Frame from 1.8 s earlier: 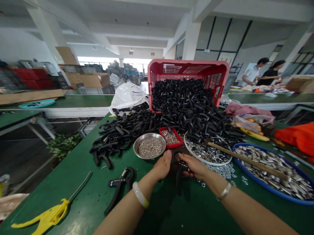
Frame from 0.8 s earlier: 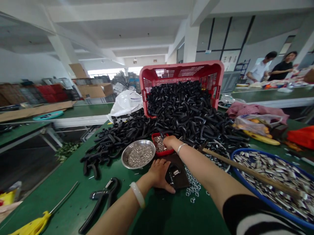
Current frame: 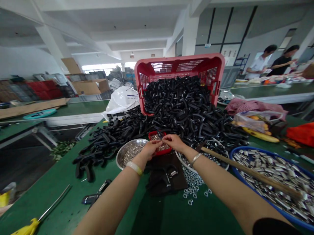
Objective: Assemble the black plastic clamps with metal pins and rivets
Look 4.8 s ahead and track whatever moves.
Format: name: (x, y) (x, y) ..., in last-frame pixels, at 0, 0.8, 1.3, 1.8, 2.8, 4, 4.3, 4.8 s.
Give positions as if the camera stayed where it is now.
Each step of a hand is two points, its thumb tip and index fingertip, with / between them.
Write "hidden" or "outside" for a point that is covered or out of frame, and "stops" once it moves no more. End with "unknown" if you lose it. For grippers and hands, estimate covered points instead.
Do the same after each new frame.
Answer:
hammer with long wooden handle: (242, 168) (242, 168) (242, 168) (242, 168) (242, 168) (240, 166) (234, 171) (213, 187)
left hand: (164, 141)/(163, 142) (166, 167)/(164, 167) (167, 168)/(165, 169) (170, 197)/(166, 169) (171, 194)/(165, 164) stops
right hand: (162, 140)/(161, 141) (186, 170)/(179, 166) (183, 164)/(181, 159) (177, 167)/(177, 169) (177, 178)/(168, 168) (235, 165)/(233, 163) (225, 170)/(222, 164) (210, 190)/(199, 175)

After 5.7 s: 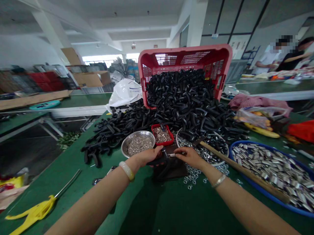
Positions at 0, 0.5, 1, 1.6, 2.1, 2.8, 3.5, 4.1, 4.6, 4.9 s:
small blue-handled tool: hidden (163, 129) (160, 126) (175, 139) (178, 146) (177, 146) (177, 147) (181, 143) (163, 129) (161, 131)
left hand: (163, 144)/(165, 162) (165, 154)/(162, 149) (164, 154)/(161, 148) (163, 153)/(161, 149) (163, 153)/(161, 149) (163, 153)/(160, 149) (163, 153)/(160, 149) (163, 152)/(160, 148) (146, 150)/(146, 146) (145, 151)/(145, 150)
right hand: (176, 155)/(174, 153) (175, 153)/(175, 154) (158, 129)/(160, 127) (169, 143)/(168, 145) (171, 148)/(173, 149) (169, 150)/(171, 152) (169, 149)/(171, 151) (172, 144)/(174, 146) (161, 136)/(163, 136) unknown

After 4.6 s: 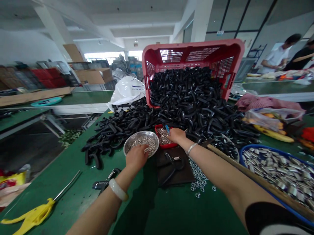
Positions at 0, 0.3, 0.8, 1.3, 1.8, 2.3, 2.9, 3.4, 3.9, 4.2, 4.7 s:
black plastic clamp with metal spring: (170, 167) (170, 167) (170, 167) (170, 167) (170, 168) (170, 168) (167, 172) (167, 172) (167, 172) (162, 167) (157, 168)
left hand: (150, 153)/(150, 148) (149, 153)/(148, 152) (148, 150)/(147, 150) (159, 154)/(160, 153) (168, 159)/(169, 158) (168, 160)/(169, 158) (171, 153)/(169, 153) (169, 152)/(168, 154) (164, 153)/(165, 154) (162, 159)/(164, 156) (162, 161)/(164, 156)

